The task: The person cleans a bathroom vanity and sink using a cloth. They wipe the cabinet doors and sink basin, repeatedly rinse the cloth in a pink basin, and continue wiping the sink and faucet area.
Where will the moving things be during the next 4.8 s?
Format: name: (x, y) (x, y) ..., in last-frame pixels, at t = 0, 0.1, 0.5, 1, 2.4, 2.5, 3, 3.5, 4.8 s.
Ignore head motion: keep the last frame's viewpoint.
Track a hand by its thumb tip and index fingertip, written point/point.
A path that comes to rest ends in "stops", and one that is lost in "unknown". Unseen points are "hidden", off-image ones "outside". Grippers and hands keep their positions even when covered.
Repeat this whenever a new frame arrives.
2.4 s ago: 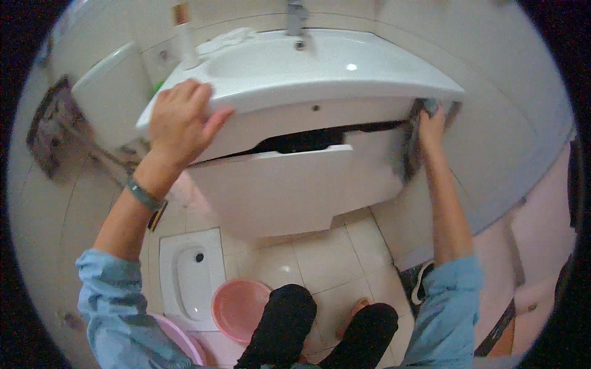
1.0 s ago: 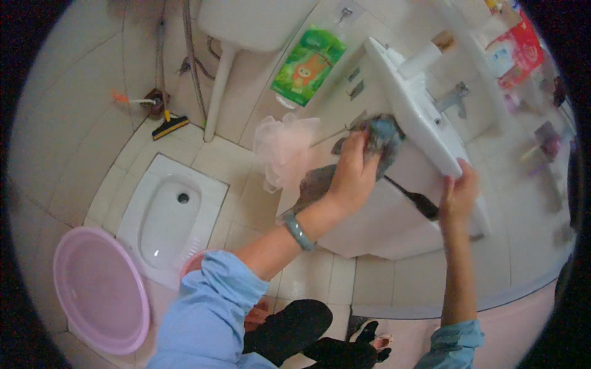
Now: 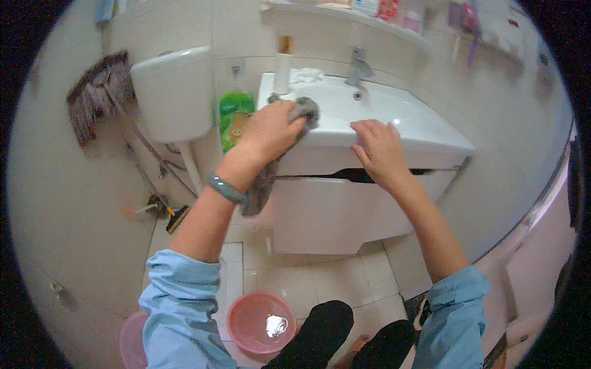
grey cleaning cloth: (282, 138) (279, 141) (299, 132) (299, 134) (422, 158) (410, 166) (399, 164) (400, 169) (311, 153)
left hand: (302, 118)/(292, 114) (298, 115)/(286, 110) (321, 115)/(311, 105) (299, 137)/(292, 121) (359, 143)/(345, 144) (356, 143)/(343, 146) (358, 150)/(346, 148) (353, 147)/(345, 147) (346, 152)/(340, 156)
right hand: (356, 149)/(359, 125) (385, 149)/(392, 127) (422, 147)/(428, 136) (428, 172)/(430, 145) (416, 142)/(415, 138) (417, 156)/(421, 154) (405, 152)/(401, 144) (412, 164)/(410, 166) (315, 146)/(310, 142)

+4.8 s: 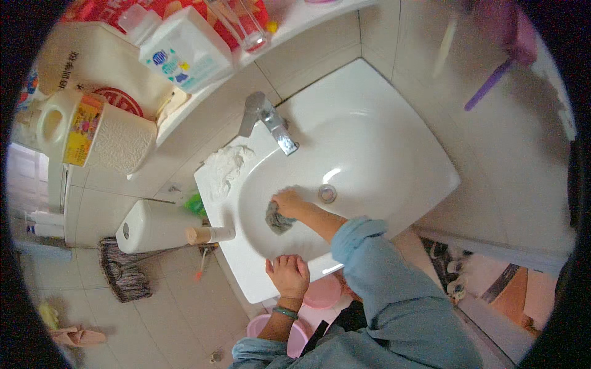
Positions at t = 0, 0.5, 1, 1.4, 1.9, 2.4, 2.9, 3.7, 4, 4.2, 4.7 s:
grey cleaning cloth: (278, 217) (303, 113) (312, 120) (304, 130) (287, 127) (361, 117) (364, 118) (402, 160) (356, 100) (338, 85) (321, 83)
left hand: (300, 259)/(298, 258) (298, 264)/(296, 263) (299, 266)/(296, 264) (297, 266)/(294, 264) (297, 268)/(294, 264) (293, 265)/(291, 264) (337, 248)/(332, 249) (334, 246)/(330, 248) (334, 252)/(331, 252) (333, 253)/(330, 252) (338, 249)/(332, 249)
right hand: (278, 209)/(272, 201) (306, 120)/(304, 104) (318, 124)/(314, 117) (309, 134)/(305, 128) (289, 130)/(287, 128) (368, 124)/(363, 111) (370, 122)/(366, 109) (407, 168)/(407, 155) (362, 106)/(361, 92) (346, 91)/(345, 79) (327, 89)/(327, 76)

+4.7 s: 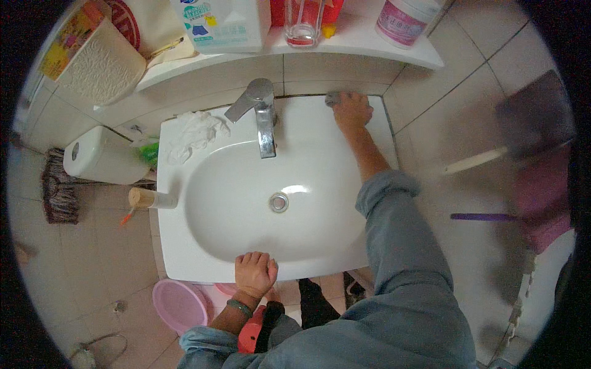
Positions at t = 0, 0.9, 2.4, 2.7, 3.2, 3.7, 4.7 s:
grey cleaning cloth: (335, 99) (329, 103) (302, 153) (326, 157) (296, 158) (293, 157) (293, 178)
left hand: (272, 261)/(267, 258) (273, 263)/(269, 258) (276, 259)/(270, 258) (279, 259)/(272, 260) (282, 257)/(275, 258) (285, 256)/(278, 256) (280, 259)/(273, 259)
right hand: (337, 108)/(344, 96) (326, 110)/(326, 100) (307, 155)/(302, 150) (324, 170)/(316, 163) (303, 162)/(292, 154) (304, 161)/(296, 149) (295, 179)/(295, 173)

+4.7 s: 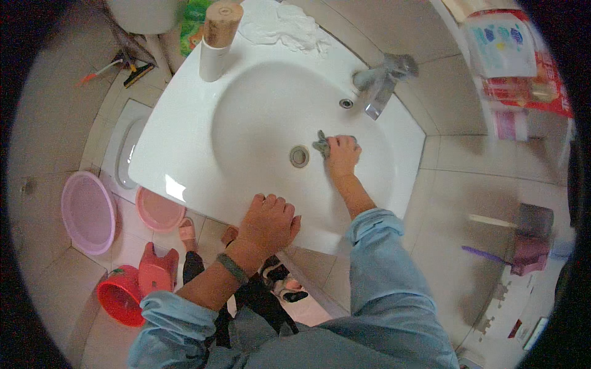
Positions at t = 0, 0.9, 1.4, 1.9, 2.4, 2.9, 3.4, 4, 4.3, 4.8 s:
grey cleaning cloth: (324, 144) (331, 199) (331, 176) (349, 222) (347, 217) (387, 141) (382, 155) (198, 261) (166, 242) (160, 210)
left hand: (295, 218)/(284, 214) (298, 215)/(288, 213) (297, 223)/(287, 219) (299, 216)/(288, 214) (293, 215)/(283, 213) (288, 218)/(280, 214) (288, 219)/(275, 219) (179, 258)/(189, 250) (138, 240)/(147, 235) (146, 219)/(154, 220)
right hand: (326, 146)/(328, 140) (333, 209)/(338, 200) (340, 177)/(337, 169) (357, 229)/(362, 219) (353, 228)/(359, 219) (385, 155)/(397, 140) (381, 162)/(390, 145) (205, 257)/(212, 247) (182, 220)/(182, 222) (183, 208)/(184, 206)

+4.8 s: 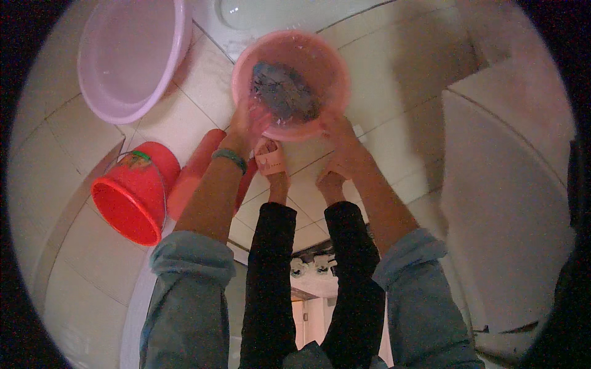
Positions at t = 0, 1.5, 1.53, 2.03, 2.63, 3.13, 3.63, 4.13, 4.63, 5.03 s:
grey cleaning cloth: (284, 92) (270, 95) (272, 97) (286, 82) (275, 100) (280, 99) (297, 113) (301, 113) (284, 136) outside
left hand: (245, 93)/(258, 100) (267, 84)/(277, 81) (267, 83)/(278, 80) (261, 79)/(267, 72) (268, 91)/(280, 88) (266, 83)/(277, 83) (291, 87)/(291, 91) (302, 89)/(300, 93) (255, 128)/(251, 110) unknown
right hand: (325, 114)/(323, 110) (256, 115)/(258, 105) (255, 116)/(257, 106) (313, 77)/(323, 65) (279, 96)/(282, 86) (286, 98)/(285, 90) (304, 86)/(296, 86) (311, 85)/(291, 87) (342, 110)/(365, 98) unknown

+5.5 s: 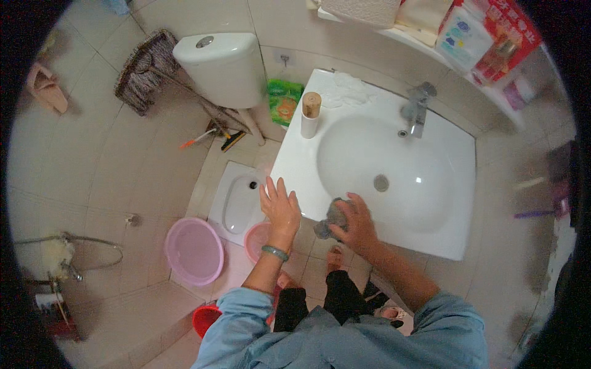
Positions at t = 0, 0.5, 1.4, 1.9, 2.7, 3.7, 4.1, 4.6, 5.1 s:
grey cleaning cloth: (334, 220) (303, 212) (428, 237) (433, 233) stops
white bottle with gold cap: (310, 115) (310, 115) (310, 115) (301, 118) (476, 151) (510, 82) (511, 76) (505, 69) (501, 68)
left hand: (289, 195)/(278, 181) (270, 198)/(269, 185) (314, 148)/(267, 137) (314, 126)/(292, 113) (463, 164)/(459, 139) (507, 95)/(502, 76) (508, 88)/(504, 68) (502, 80)/(497, 62) (497, 81)/(490, 66)
right hand: (337, 221)/(343, 200) (301, 199)/(299, 184) (429, 227)/(444, 213) (435, 220)/(445, 209) stops

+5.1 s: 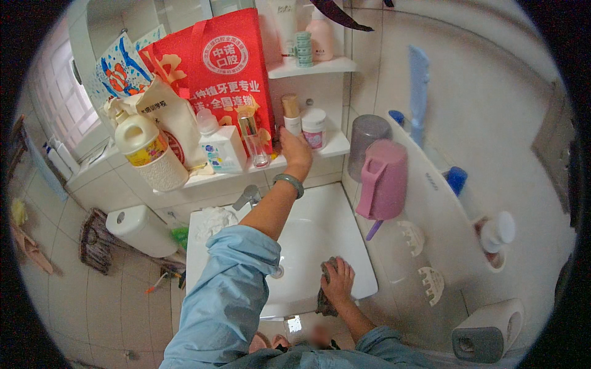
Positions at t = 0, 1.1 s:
left hand: (300, 134)/(287, 128) (307, 154)/(302, 143)

